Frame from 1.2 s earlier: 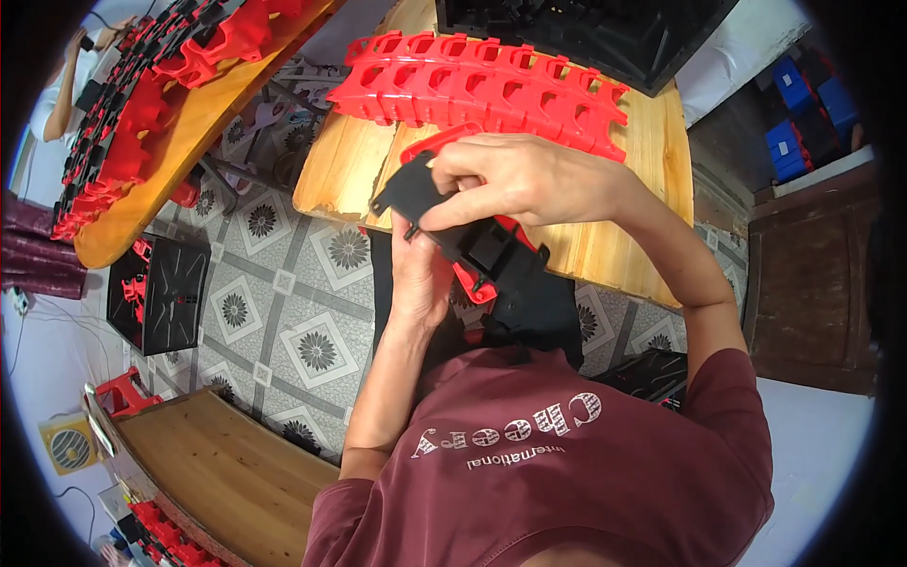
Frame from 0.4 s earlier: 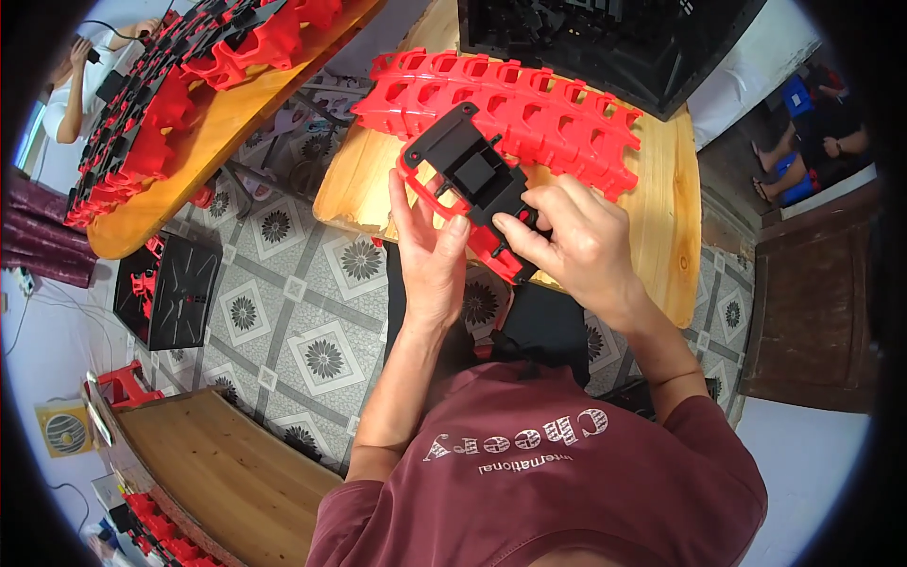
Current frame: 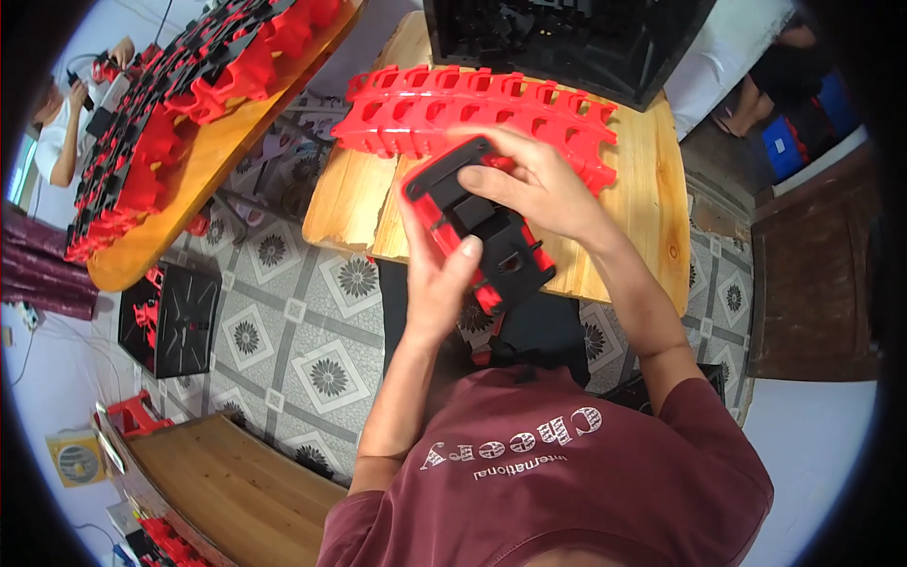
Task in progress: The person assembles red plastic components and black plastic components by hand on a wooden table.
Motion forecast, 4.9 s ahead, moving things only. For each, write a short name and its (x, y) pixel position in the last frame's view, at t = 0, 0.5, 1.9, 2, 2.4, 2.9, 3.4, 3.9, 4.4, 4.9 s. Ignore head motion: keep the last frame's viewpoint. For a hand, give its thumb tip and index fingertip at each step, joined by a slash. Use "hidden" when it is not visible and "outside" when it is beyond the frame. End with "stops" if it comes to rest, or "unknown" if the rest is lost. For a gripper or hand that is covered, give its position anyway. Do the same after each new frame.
red plastic toy car body: (465, 231) (437, 204) (206, 146) (203, 148) (212, 142) (188, 156) (162, 174) (195, 137) stops
black plastic chassis plate: (479, 224) (472, 231) (197, 129) (193, 131) (199, 118) (173, 133) (151, 154) (168, 122) stops
red plastic toy car body: (591, 163) (591, 163) (591, 163) (591, 163) (591, 163) (591, 163) (591, 163) (591, 163) (583, 167) (530, 152)
assembled red and black toy car: hidden (90, 232) (114, 198) (115, 199) (114, 198) (113, 199) (104, 212) hidden hidden hidden
left hand: (470, 236)/(401, 182) (460, 255)/(355, 184) (156, 188)/(98, 225) (156, 189)/(101, 220) (151, 188)/(92, 227) (148, 195)/(90, 212) (127, 217)/(85, 222) (188, 159)/(138, 156) (502, 166)/(497, 120) (549, 179)/(499, 137)
right hand: (467, 175)/(463, 138) (464, 190)/(428, 132) (187, 163)/(226, 86) (183, 163)/(218, 86) (190, 127)/(235, 75) (175, 162)/(204, 94) (157, 182)/(173, 122) (216, 167)/(219, 127) (600, 156)/(619, 147) (587, 234)/(577, 210)

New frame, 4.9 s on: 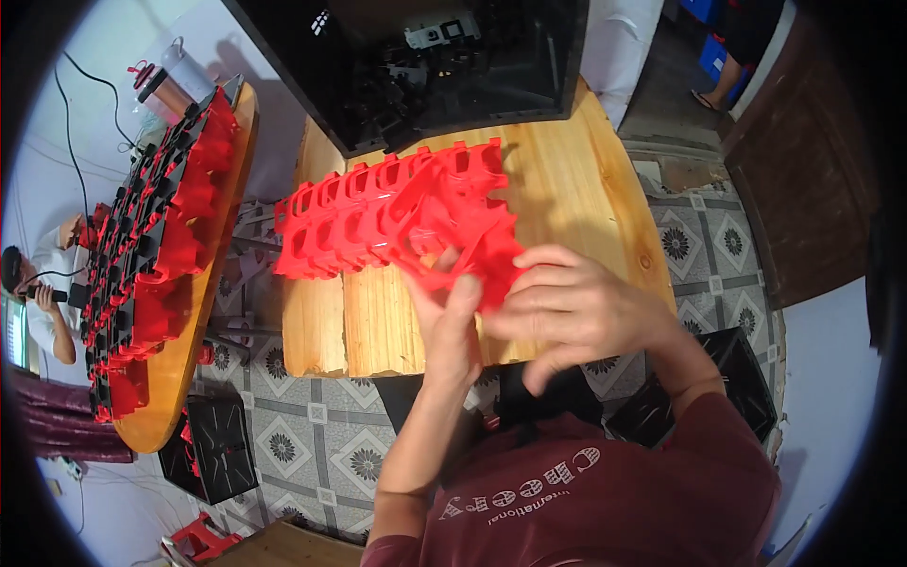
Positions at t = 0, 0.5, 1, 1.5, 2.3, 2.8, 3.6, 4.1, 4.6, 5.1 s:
red plastic toy car body: (453, 238) (399, 333) (416, 345) (423, 333) (425, 330) (445, 340) (162, 395) (153, 366) (140, 399) (132, 394)
black plastic chassis plate: hidden hidden (569, 224) (575, 244) (431, 315) (450, 334) (139, 384) (132, 357) (134, 374) (113, 383)
left hand: (468, 281)/(419, 235) (357, 368)/(372, 310) (365, 364)/(391, 327) (400, 355)/(375, 313) (441, 356)/(379, 301) (433, 359)/(371, 326) (124, 396)/(125, 392) (109, 423)/(127, 439) (96, 391)/(93, 400) (89, 406)/(98, 375)
right hand: (526, 320)/(509, 299) (413, 83)/(412, 67) (608, 227)/(597, 222) (599, 237)/(586, 222) (471, 361)/(475, 332) (460, 345)/(423, 269) (407, 353)/(386, 300) (296, 409)/(256, 370) (172, 398)/(132, 388) (186, 416)/(151, 406)

